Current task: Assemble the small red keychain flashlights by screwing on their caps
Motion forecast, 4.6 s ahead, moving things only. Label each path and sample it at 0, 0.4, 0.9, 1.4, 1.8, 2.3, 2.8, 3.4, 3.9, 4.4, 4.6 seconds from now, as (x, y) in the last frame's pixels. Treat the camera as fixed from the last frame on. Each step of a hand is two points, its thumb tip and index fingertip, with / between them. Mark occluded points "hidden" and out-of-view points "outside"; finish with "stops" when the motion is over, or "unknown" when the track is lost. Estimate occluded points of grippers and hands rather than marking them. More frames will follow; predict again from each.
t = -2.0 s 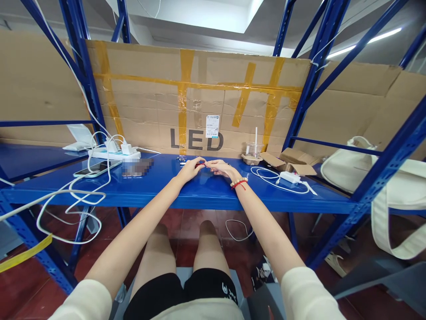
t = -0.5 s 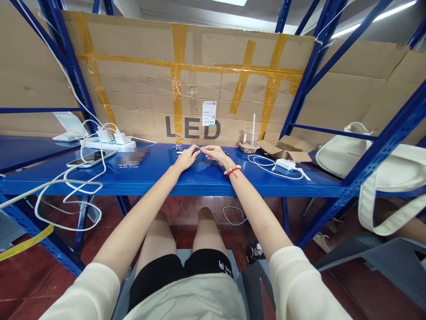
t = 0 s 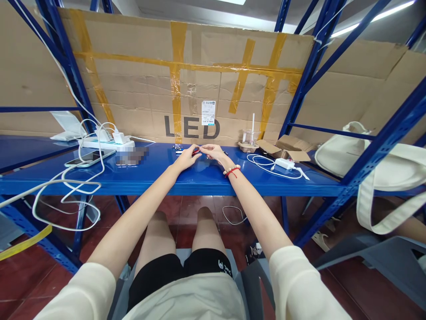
right hand: (198, 148)/(198, 148) (198, 149)/(197, 147) (198, 152)/(198, 151) (198, 151)/(197, 150) (197, 151)/(197, 151) (197, 153)/(205, 157) (196, 151)/(203, 157) (198, 150)/(199, 151) (197, 152)/(197, 152) stops

